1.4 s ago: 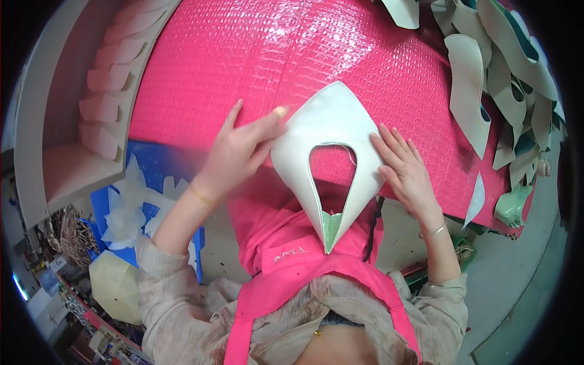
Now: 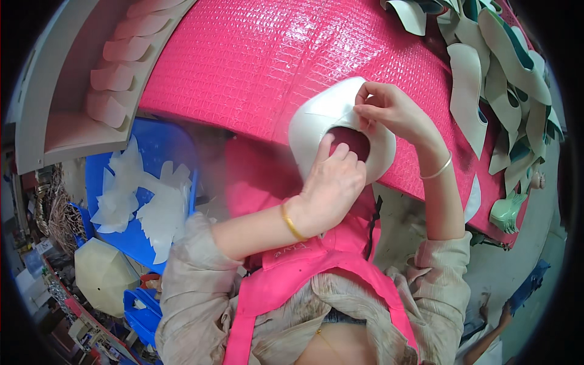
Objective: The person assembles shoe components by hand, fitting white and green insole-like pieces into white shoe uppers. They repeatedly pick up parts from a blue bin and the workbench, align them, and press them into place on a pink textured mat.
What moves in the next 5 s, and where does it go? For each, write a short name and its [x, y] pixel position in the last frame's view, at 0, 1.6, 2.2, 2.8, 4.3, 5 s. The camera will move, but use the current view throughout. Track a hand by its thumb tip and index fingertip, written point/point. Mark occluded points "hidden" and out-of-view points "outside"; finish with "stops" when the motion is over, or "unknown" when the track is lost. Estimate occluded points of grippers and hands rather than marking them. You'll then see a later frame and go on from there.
white shoe upper with green and teal reverse: [327, 111] [304, 115] [303, 109] [304, 107] [320, 94] [325, 88]
left hand: [352, 183]/[347, 176] [336, 167]/[334, 170] [312, 147]/[302, 146] [308, 145]/[299, 142] [296, 128]/[301, 115] [309, 122]/[307, 115]
right hand: [356, 108]/[360, 110] [356, 148]/[350, 139] [350, 151]/[348, 144] [328, 146]/[328, 137] [308, 139]/[315, 137] [309, 140]/[316, 138]

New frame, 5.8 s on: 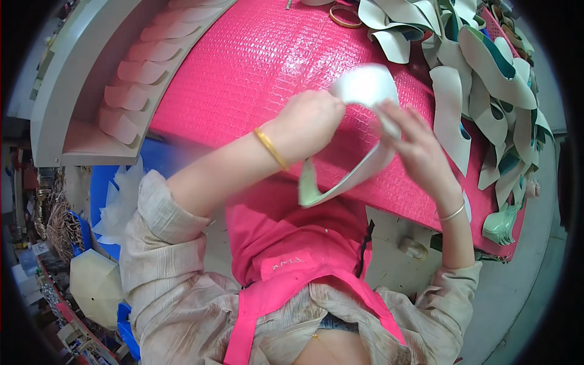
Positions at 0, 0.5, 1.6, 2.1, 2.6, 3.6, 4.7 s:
white shoe upper with green and teal reverse: [367, 89] [337, 71] [300, 41] [300, 41] [300, 41] [324, 47] [321, 100]
white heel stiffener piece: hidden outside hidden outside [381, 67] [373, 72] [370, 44]
left hand: [324, 122]/[335, 99] [286, 160]/[300, 133] outside outside outside [327, 47]/[363, 57] outside/[382, 12]
right hand: [399, 143]/[381, 124] [357, 119]/[339, 108] [385, 103]/[369, 90] [350, 45]/[340, 25] [391, 78]/[391, 36] [388, 70]/[398, 43] [361, 79]/[406, 48]

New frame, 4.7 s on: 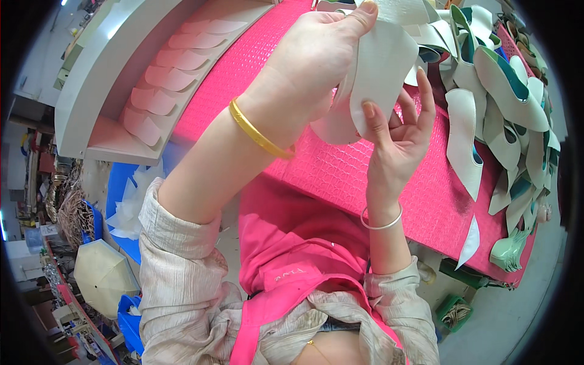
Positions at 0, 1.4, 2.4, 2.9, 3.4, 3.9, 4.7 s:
white shoe upper with green and teal reverse: [336, 120] [360, 113] [348, 79] [374, 89] [402, 109] [406, 113] [346, 88]
white heel stiffener piece: [381, 68] [364, 150] [348, 108] [358, 116] [390, 139] [394, 144] [365, 131]
left hand: [360, 6]/[390, 38] [349, 172]/[349, 165] [340, 82]/[349, 86] [328, 79]/[340, 79] [299, 97]/[322, 111] [317, 113]/[329, 123] [380, 167]/[379, 158]
right hand: [370, 104]/[415, 72] [374, 113]/[379, 110] [361, 129]/[360, 110] [358, 141]/[360, 153] [408, 160]/[393, 160] [412, 163]/[397, 160] [396, 112]/[386, 117]

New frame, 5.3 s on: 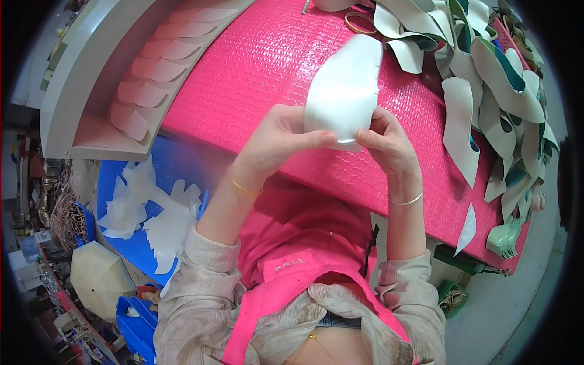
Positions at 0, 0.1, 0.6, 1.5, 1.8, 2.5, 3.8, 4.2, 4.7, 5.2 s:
white shoe upper with green and teal reverse: [347, 80] [339, 79] [322, 75] [342, 63] [377, 96] [360, 119] [342, 117] [344, 77] [355, 112] [340, 101]
white heel stiffener piece: [339, 111] [333, 110] [297, 87] hidden hidden hidden hidden hidden hidden hidden
left hand: [329, 129]/[339, 124] [321, 127]/[327, 119] [326, 107]/[239, 81] [257, 26]/[322, 10] [375, 19]/[395, 48] [347, 169]/[360, 149] [361, 162]/[363, 148] [363, 117]/[361, 107] [354, 153]/[355, 149] [357, 138]/[348, 126]
right hand: [354, 133]/[342, 107] [335, 137]/[327, 112] [307, 135]/[300, 107] [387, 70]/[390, 73] [407, 52]/[408, 41] [435, 90]/[417, 96] [402, 156]/[395, 146] [402, 115]/[400, 115] [387, 151]/[385, 149] [379, 136]/[380, 131]

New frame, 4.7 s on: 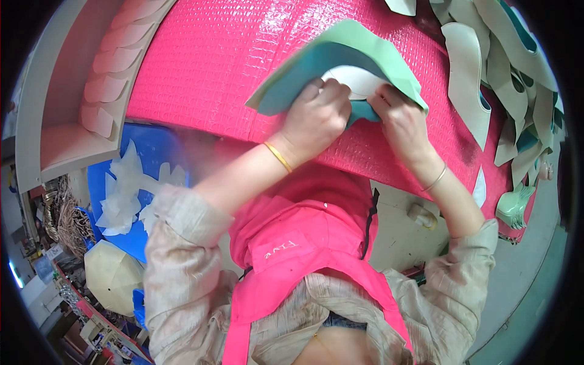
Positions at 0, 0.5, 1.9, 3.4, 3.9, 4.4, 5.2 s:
white shoe upper with green and teal reverse: [338, 62] [318, 51] [322, 64] [404, 60] [386, 64] [422, 59] [356, 73]
left hand: [340, 111]/[341, 106] [343, 93]/[331, 79] [366, 119]/[371, 99] [370, 122]/[369, 121] [371, 124]/[379, 106] [385, 122]/[382, 118] [343, 139]/[350, 119]
right hand: [382, 107]/[379, 104] [371, 89]/[372, 83] [387, 88]/[383, 79] [421, 94]/[412, 81] [395, 89]/[394, 79] [430, 100]/[421, 79] [365, 102]/[360, 85]

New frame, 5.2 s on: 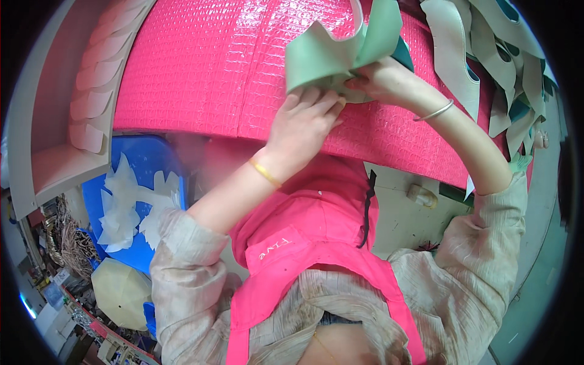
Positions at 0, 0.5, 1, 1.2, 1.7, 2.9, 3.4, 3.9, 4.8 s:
white shoe upper with green and teal reverse: [338, 57] [349, 52] [356, 48] [357, 46] [365, 50] [361, 48] [365, 50] [375, 53] [387, 48]
left hand: [332, 124]/[337, 103] [348, 125]/[355, 100] [362, 124]/[366, 99] [369, 123]/[371, 97] [372, 120]/[370, 95] [382, 115]/[387, 91] [387, 113]/[390, 89] [393, 106]/[392, 84] [338, 104]/[338, 88]
right hand: [350, 85]/[343, 68] [367, 83]/[350, 66] [373, 83]/[357, 66] [369, 80]/[362, 67] [381, 80]/[366, 61] [384, 76]/[374, 64] [388, 68]/[382, 57] [397, 62]/[387, 48] [355, 114]/[352, 76]

